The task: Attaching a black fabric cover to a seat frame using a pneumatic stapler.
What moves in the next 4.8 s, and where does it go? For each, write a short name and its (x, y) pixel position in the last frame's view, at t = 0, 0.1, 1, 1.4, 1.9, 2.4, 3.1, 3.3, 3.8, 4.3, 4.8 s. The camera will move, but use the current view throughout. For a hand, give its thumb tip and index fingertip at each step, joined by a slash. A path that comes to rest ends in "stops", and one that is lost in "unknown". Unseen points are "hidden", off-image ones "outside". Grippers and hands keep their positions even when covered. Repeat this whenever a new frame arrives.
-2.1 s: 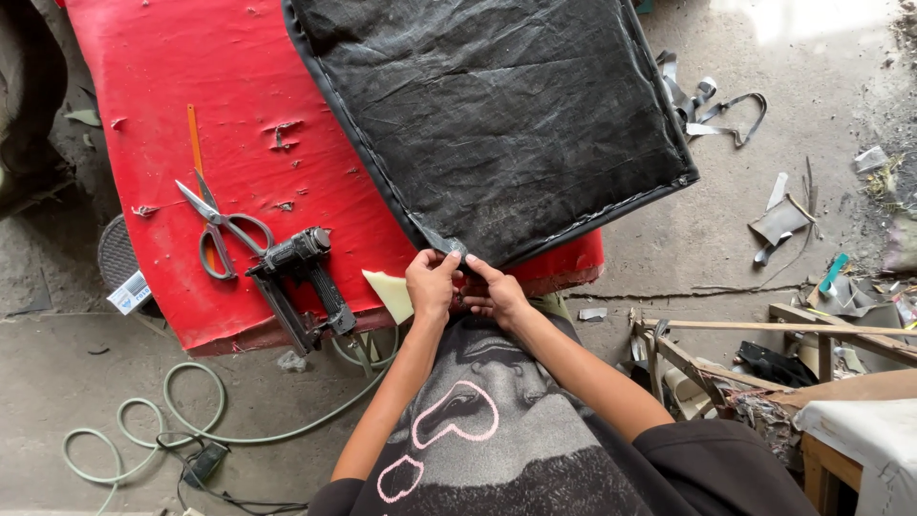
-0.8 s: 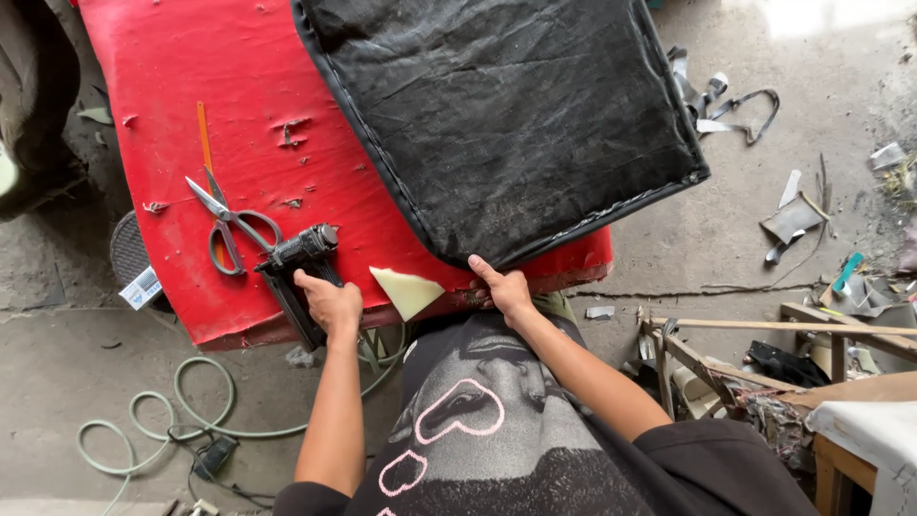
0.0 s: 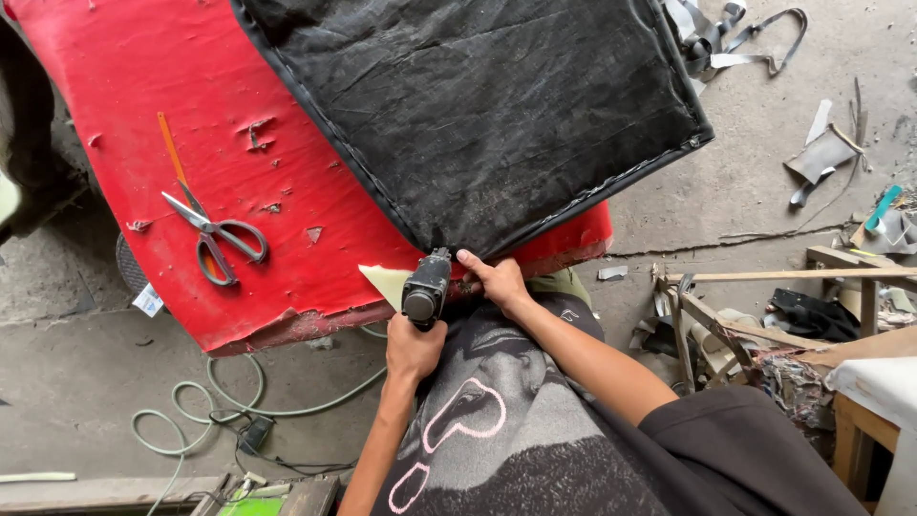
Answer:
black fabric-covered seat panel: (466, 72) (467, 71) (464, 76) (458, 66) (429, 33) (421, 28) (417, 23) (417, 13) (432, 11) (457, 28) (475, 35)
black pneumatic stapler: (426, 291) (425, 289) (433, 291) (364, 296) (316, 284) (316, 284) (316, 284) (316, 284) (319, 271) (325, 268) (375, 251)
left hand: (432, 322)/(428, 334) (432, 322)/(431, 331) (437, 326)/(441, 329) (379, 322)/(359, 307) (376, 282)/(356, 272) (430, 247)/(422, 246) (430, 238)/(428, 245) (427, 239)/(428, 253) (367, 274)/(312, 276) (348, 291)/(344, 290) (371, 279)/(367, 286)
right hand: (460, 255)/(467, 271) (461, 254)/(467, 271) (465, 256)/(467, 271) (465, 257)/(470, 280) (430, 238)/(409, 235) (414, 239)/(409, 235) (414, 234)/(383, 227) (405, 237)/(355, 193) (416, 243)/(408, 197) (438, 241)/(417, 228) (439, 258)/(423, 234)

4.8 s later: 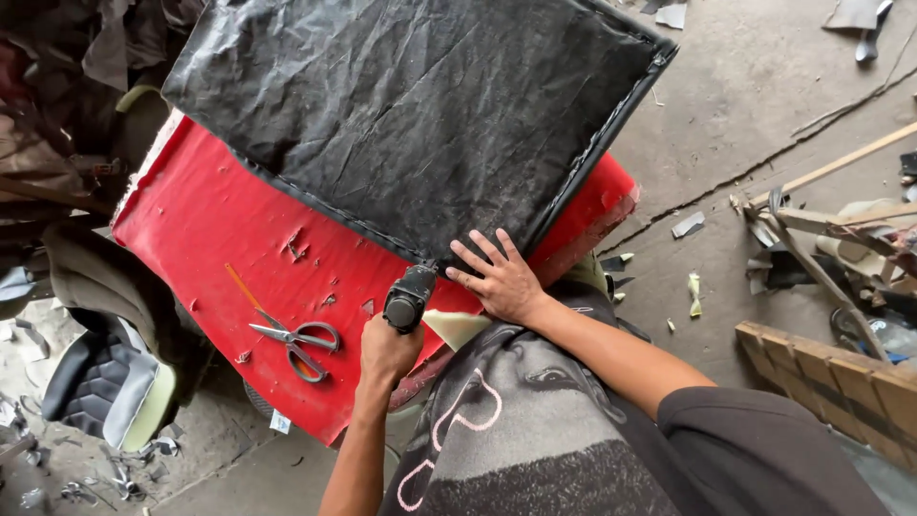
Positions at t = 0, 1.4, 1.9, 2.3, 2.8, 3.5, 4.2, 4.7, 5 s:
black fabric-covered seat panel: (413, 89) (399, 105) (389, 110) (398, 105) (396, 104) (393, 112) (393, 105) (396, 114) (396, 119)
black pneumatic stapler: (408, 301) (438, 312) (390, 320) (397, 323) stops
left hand: (411, 326)/(412, 334) (441, 347)/(441, 345) (428, 326)/(391, 313) (505, 266)/(504, 269) (507, 265)/(503, 270) (502, 268)/(499, 264) (498, 273)/(499, 271) (501, 272)/(498, 272) (506, 270)/(503, 270)
right hand: (468, 285)/(443, 269) (524, 260)/(521, 243) (537, 230)/(543, 224) (519, 241)/(538, 221) (527, 246)/(542, 230) (513, 263)/(502, 256) (518, 259)/(506, 257) (514, 253)/(516, 255) (528, 268)/(511, 263)

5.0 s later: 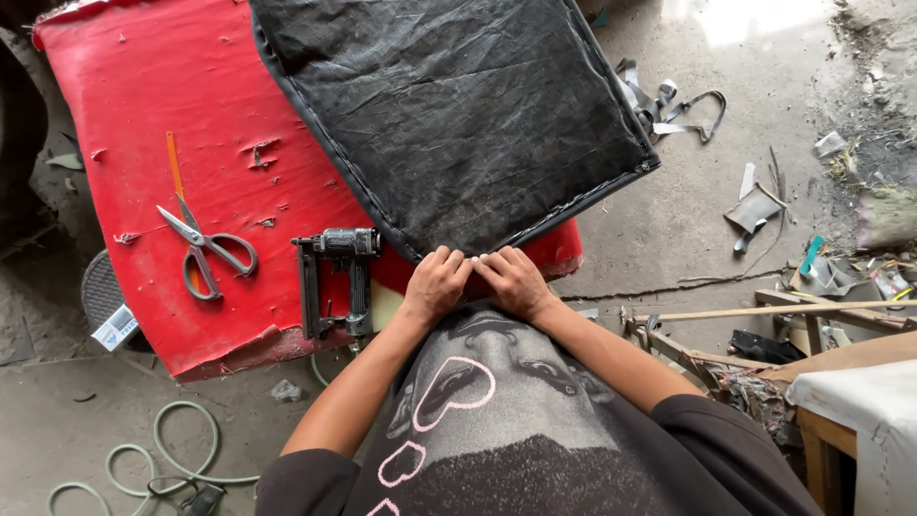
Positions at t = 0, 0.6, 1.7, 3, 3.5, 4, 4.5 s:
black fabric-covered seat panel: (441, 93) (444, 98) (461, 88) (463, 93) (466, 97) (459, 92) (454, 97)
black pneumatic stapler: (335, 274) (335, 274) (450, 295) (474, 292) (492, 287) (488, 292) (501, 278)
left hand: (467, 267)/(463, 267) (458, 281)/(470, 265) (474, 327)/(476, 329) (507, 311)/(503, 310) (523, 297)/(520, 299) (532, 300)/(516, 286) (537, 290)/(528, 281)
right hand: (488, 274)/(476, 263) (491, 275)/(475, 254) (509, 264)/(483, 246) (538, 248)/(518, 225) (545, 249)/(525, 226) (549, 249)/(529, 227) (551, 246)/(532, 227)

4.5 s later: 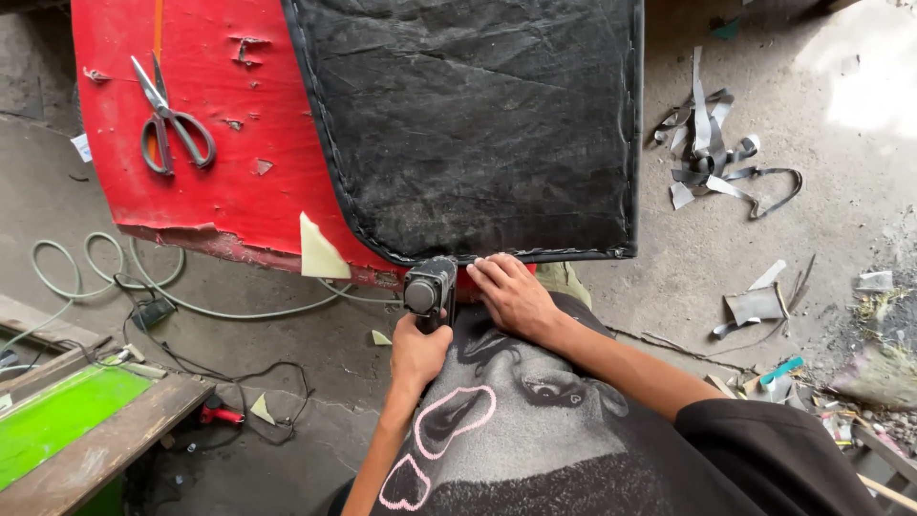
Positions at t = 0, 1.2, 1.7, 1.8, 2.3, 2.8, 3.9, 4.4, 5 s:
black fabric-covered seat panel: (466, 89) (458, 58) (465, 55) (465, 55) (470, 75) (555, 103) (508, 86) (480, 103) (507, 99)
black pneumatic stapler: (428, 292) (236, 221) (256, 192) (261, 197) (255, 212) stops
left hand: (440, 332)/(441, 315) (239, 253)/(197, 230) (254, 216)/(231, 196) (245, 192)/(219, 168) outside (347, 153)/(331, 159) (319, 208)/(314, 209) (281, 115)/(259, 95) outside
right hand: (479, 294)/(469, 269) (404, 299)/(397, 263) (552, 284)/(556, 285) (596, 265)/(589, 264) (656, 235)/(636, 262) (851, 27)/(848, 62) (415, 232)/(419, 227) (475, 243)/(497, 259) (661, 202)/(684, 228)

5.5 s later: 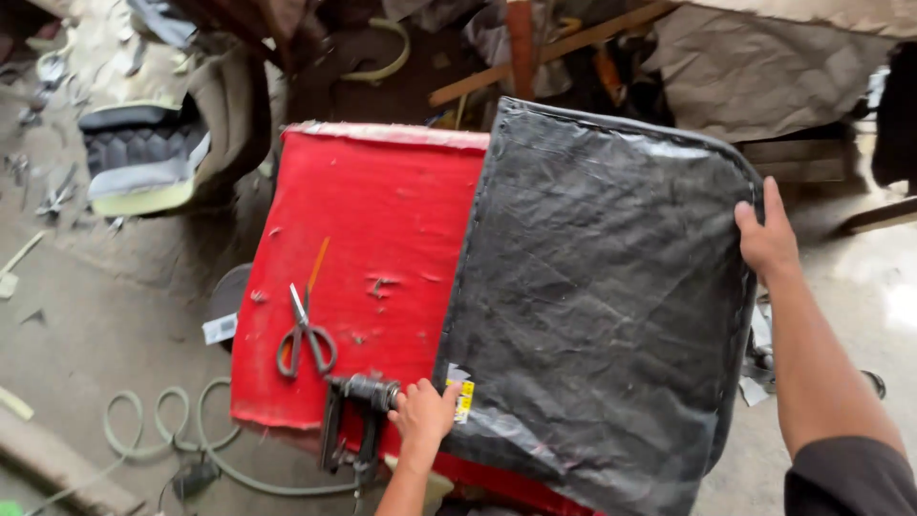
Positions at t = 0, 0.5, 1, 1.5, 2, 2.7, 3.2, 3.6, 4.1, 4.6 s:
black fabric-covered seat panel: (602, 308) (576, 300) (557, 309) (569, 305) (575, 304) (572, 302) (569, 306) (569, 303) (569, 304) (569, 293)
left hand: (458, 384)/(427, 391) (445, 430)/(421, 421) (440, 449)/(427, 431) (451, 456)/(434, 446) (445, 459)/(444, 447) (433, 468)/(445, 442) (436, 437)/(438, 442) (434, 455)/(436, 467) (444, 444)/(450, 459) (447, 441)/(455, 452)
right hand: (743, 205)/(771, 180) (701, 441)/(721, 443) (685, 495)/(693, 491) (698, 481)/(697, 480) (690, 459)/(700, 463) (698, 447)/(730, 445) (704, 441)/(732, 440) (697, 469)/(717, 472) (627, 471)/(620, 473) (595, 460)/(606, 472)

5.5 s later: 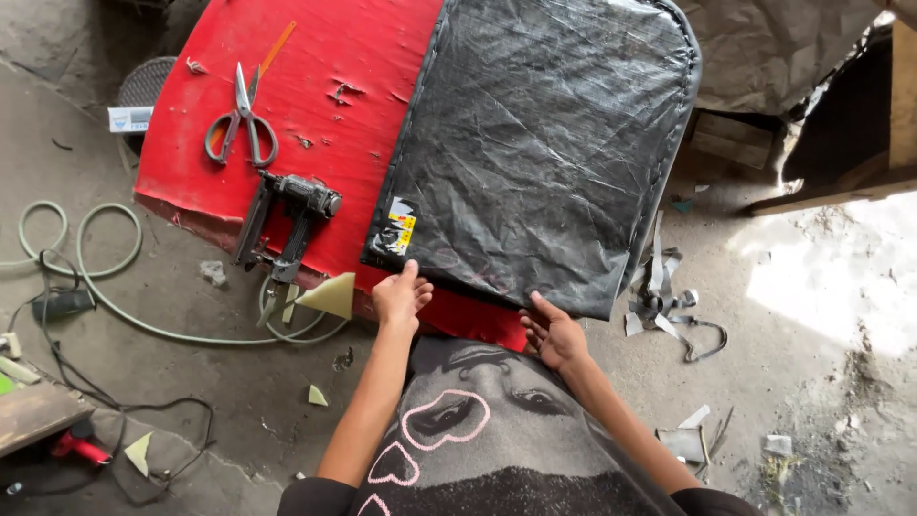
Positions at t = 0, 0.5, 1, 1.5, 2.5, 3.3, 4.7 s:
black fabric-covered seat panel: (533, 151) (539, 144) (534, 144) (533, 142) (538, 144) (547, 161) (552, 159)
black pneumatic stapler: (287, 222) (287, 222) (287, 222) (287, 222) (301, 244) (436, 299) (507, 325)
left hand: (413, 262)/(413, 275) (432, 265)/(416, 269) (424, 268)/(414, 273) (386, 249)/(380, 263) (308, 271)/(297, 259) (439, 337)/(432, 336) (509, 364)/(508, 368)
right hand: (532, 294)/(528, 306) (541, 314)/(539, 319) (472, 283)/(458, 261) (476, 306)/(457, 285) (479, 300)/(459, 281) (488, 304)/(464, 280) (544, 345)/(529, 302)

